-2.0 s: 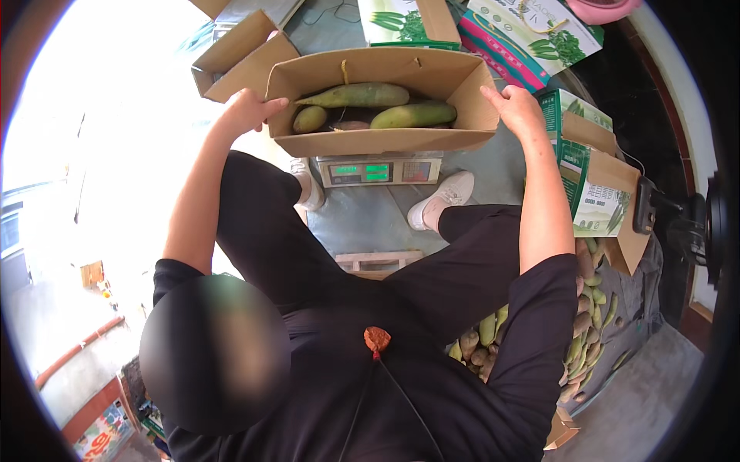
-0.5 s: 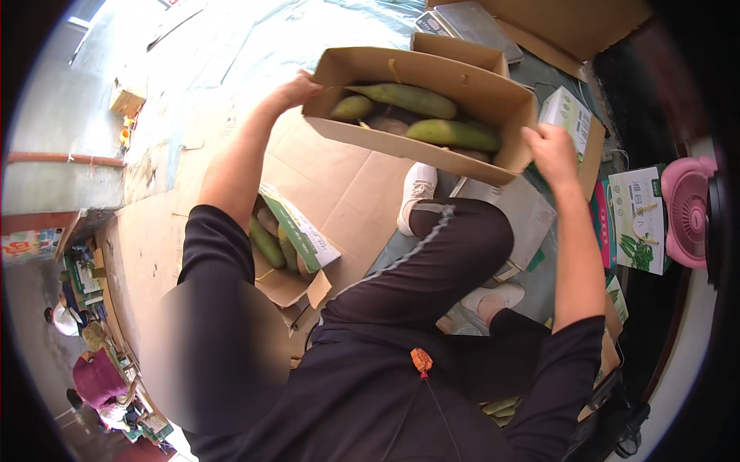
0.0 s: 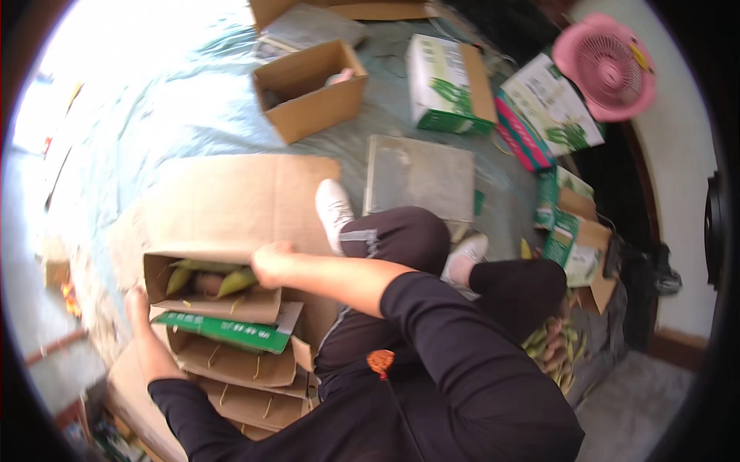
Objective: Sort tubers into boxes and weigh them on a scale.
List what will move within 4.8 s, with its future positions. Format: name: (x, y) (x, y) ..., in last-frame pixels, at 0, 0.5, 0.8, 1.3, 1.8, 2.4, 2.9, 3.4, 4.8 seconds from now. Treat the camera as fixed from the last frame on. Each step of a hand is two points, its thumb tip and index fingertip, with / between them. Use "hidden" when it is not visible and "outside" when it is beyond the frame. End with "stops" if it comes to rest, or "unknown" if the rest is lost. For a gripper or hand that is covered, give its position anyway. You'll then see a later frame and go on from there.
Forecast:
cardboard produce box with rope handles: (212, 285) (240, 274) (259, 288) stops
cardboard produce box with rope handles: (578, 248) (578, 248) (578, 248) (578, 248) (586, 258) (581, 255) (590, 255) (527, 168) (470, 159)
left hand: (143, 291)/(140, 291) (163, 244)/(159, 238) (191, 218)/(187, 209) (276, 222)/(279, 211) (287, 249)/(286, 242) (297, 242)/(296, 235) (314, 223)/(314, 215) (368, 207)/(377, 192) (450, 192)/(460, 169)
right hand: (271, 275)/(269, 268) (352, 154)/(353, 149) (519, 178)/(521, 176) (570, 253)/(576, 247) (591, 236)/(593, 225) (587, 262)/(586, 257) (595, 262)/(601, 256) (496, 188)/(494, 188) (472, 365)/(472, 364)

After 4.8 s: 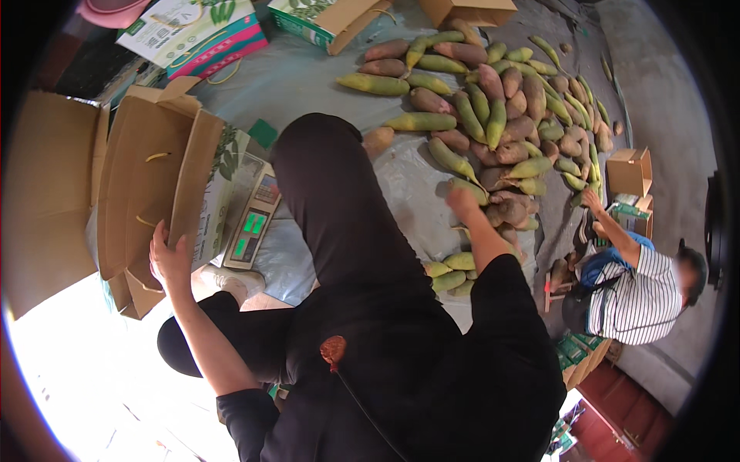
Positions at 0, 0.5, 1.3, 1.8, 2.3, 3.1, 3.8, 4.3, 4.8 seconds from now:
cardboard produce box with rope handles: (168, 191) (183, 193) (169, 205) (162, 199) (170, 203) (167, 200) (169, 204) (171, 211) (177, 204)
green radish: (530, 167) (530, 167) (530, 167) (523, 169) (505, 137) (117, 261) hidden hidden hidden
green radish: hidden (481, 240) (481, 240) (481, 240) (481, 240) (481, 240) (481, 240) (481, 240) (497, 246)
left hand: (180, 238)/(162, 222) (189, 247)/(183, 242) (177, 260)/(170, 256) (186, 265)/(179, 260) (199, 262)/(194, 254) (198, 256)/(195, 250) (190, 261)/(180, 251) (178, 266)/(171, 258) (180, 262)/(172, 252)
right hand: (452, 202)/(451, 201) (455, 233)/(458, 231) (500, 167)/(503, 169) (511, 175)/(507, 169) (540, 126)/(541, 120) (150, 214)/(142, 215) (255, 84)/(247, 78) (480, 207)/(479, 205) (479, 232)/(478, 234)

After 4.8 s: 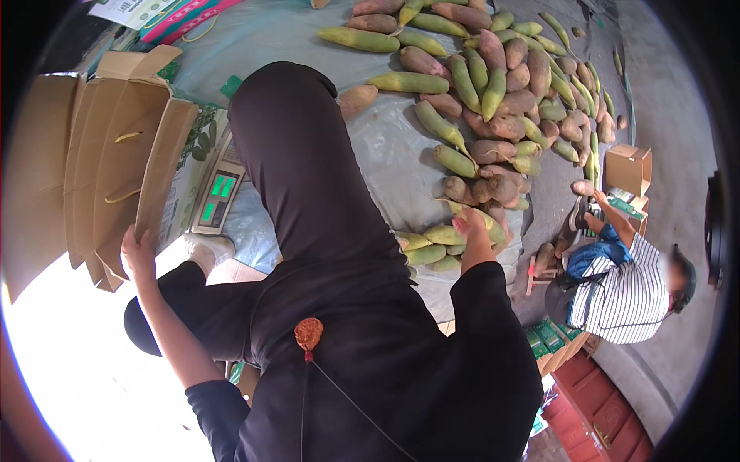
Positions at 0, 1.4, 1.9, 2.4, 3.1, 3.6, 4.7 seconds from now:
green radish: (482, 222) (147, 52) (143, 159) (163, 149) stops
green radish: (412, 240) (412, 240) (412, 240) (412, 240) (412, 240) (406, 246) (424, 164)
left hand: (145, 233)/(137, 224) (164, 238)/(163, 232) (164, 238)/(165, 228) (154, 235)/(155, 229) (144, 239)/(137, 230) (141, 240)/(135, 231) (156, 238)/(157, 229)
right hand: (463, 205)/(463, 207) outside (101, 154)/(114, 157) (112, 141)/(114, 131) (414, 191)/(416, 185) (405, 253)/(402, 230) (436, 185)/(441, 161)

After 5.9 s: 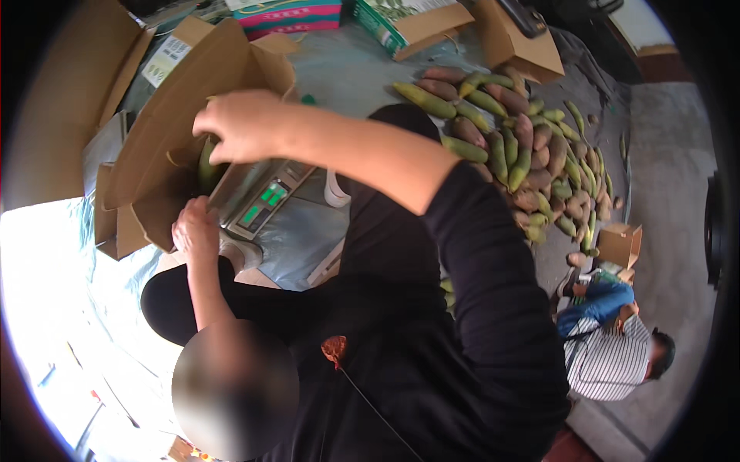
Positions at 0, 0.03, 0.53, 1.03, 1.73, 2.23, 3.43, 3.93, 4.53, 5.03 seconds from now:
green radish: (440, 299) (440, 299) (440, 299) (440, 299) (441, 302) (434, 289) (299, 82) hidden hidden hidden
left hand: (209, 214)/(206, 204) (208, 214)/(203, 203) (202, 205)/(196, 194) (186, 210)/(177, 201) (191, 209)/(182, 198) (195, 215)/(185, 201) (206, 206)/(198, 194) (193, 207)/(187, 198) (186, 208)/(179, 200) (189, 209)/(180, 198)
right hand: (220, 161)/(204, 131) (226, 151)/(212, 120) (467, 215)/(469, 206) (414, 299)/(416, 284) (407, 307)/(413, 293) (427, 287)/(428, 276) (210, 117)/(208, 103) (469, 139)/(472, 127) (450, 272)/(450, 268) (454, 267)/(455, 264)

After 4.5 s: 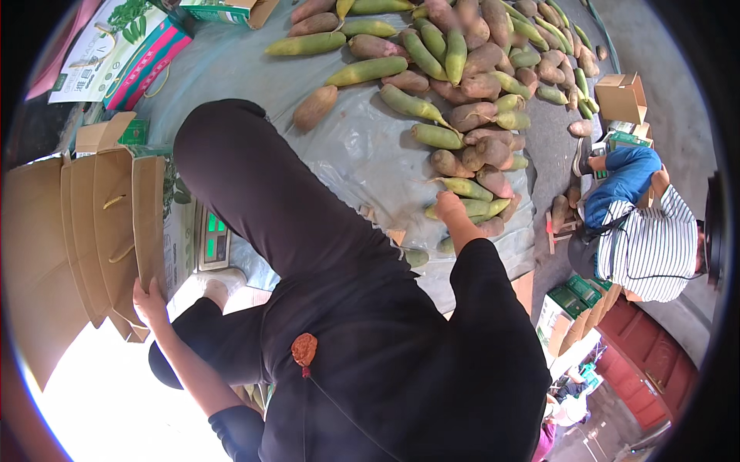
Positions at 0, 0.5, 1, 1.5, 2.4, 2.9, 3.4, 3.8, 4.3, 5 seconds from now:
green radish with long root: (466, 187) (480, 191) (467, 196) (451, 190) (252, 17) (123, 217) (155, 236) stops
left hand: (151, 280)/(145, 276) (156, 278)/(147, 272) (158, 275)/(146, 269) (157, 276)/(147, 271) (165, 268)/(157, 265) (166, 272)/(160, 265) (163, 272)/(155, 267) (156, 271)/(148, 265) (150, 281)/(141, 277) (161, 284)/(153, 281)
right hand: (440, 202)/(440, 197) (443, 194)/(444, 191) (426, 205)/(427, 205) (424, 182)/(424, 180) outside (64, 241)/(65, 233) (95, 249)/(91, 240) (374, 76)/(373, 67) (437, 220)/(438, 227) (414, 253)/(414, 246)

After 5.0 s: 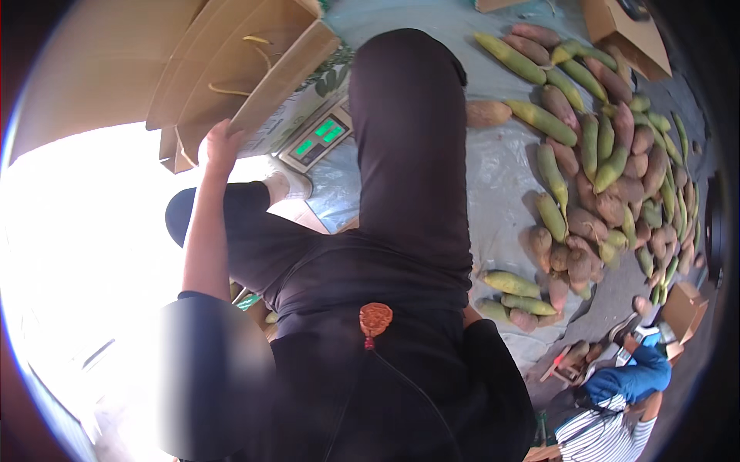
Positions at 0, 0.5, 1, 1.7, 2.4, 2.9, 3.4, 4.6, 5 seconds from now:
cardboard produce box with rope handles: (249, 75) (260, 66) (251, 70) stops
green radish with long root: (512, 283) (500, 268) (540, 203) outside (294, 53) stops
left hand: (241, 133)/(235, 125) (252, 127)/(246, 109) (208, 138)/(200, 123) (223, 150)/(224, 141) (208, 145)/(208, 137) (215, 137)/(216, 129) (212, 141)/(211, 130) (215, 141)/(216, 132) (215, 136)/(215, 127)
right hand: (448, 285)/(452, 280) (485, 298)/(502, 285) (524, 238)/(539, 218) outside outside (561, 152)/(564, 154) (546, 174)/(547, 167) outside outside

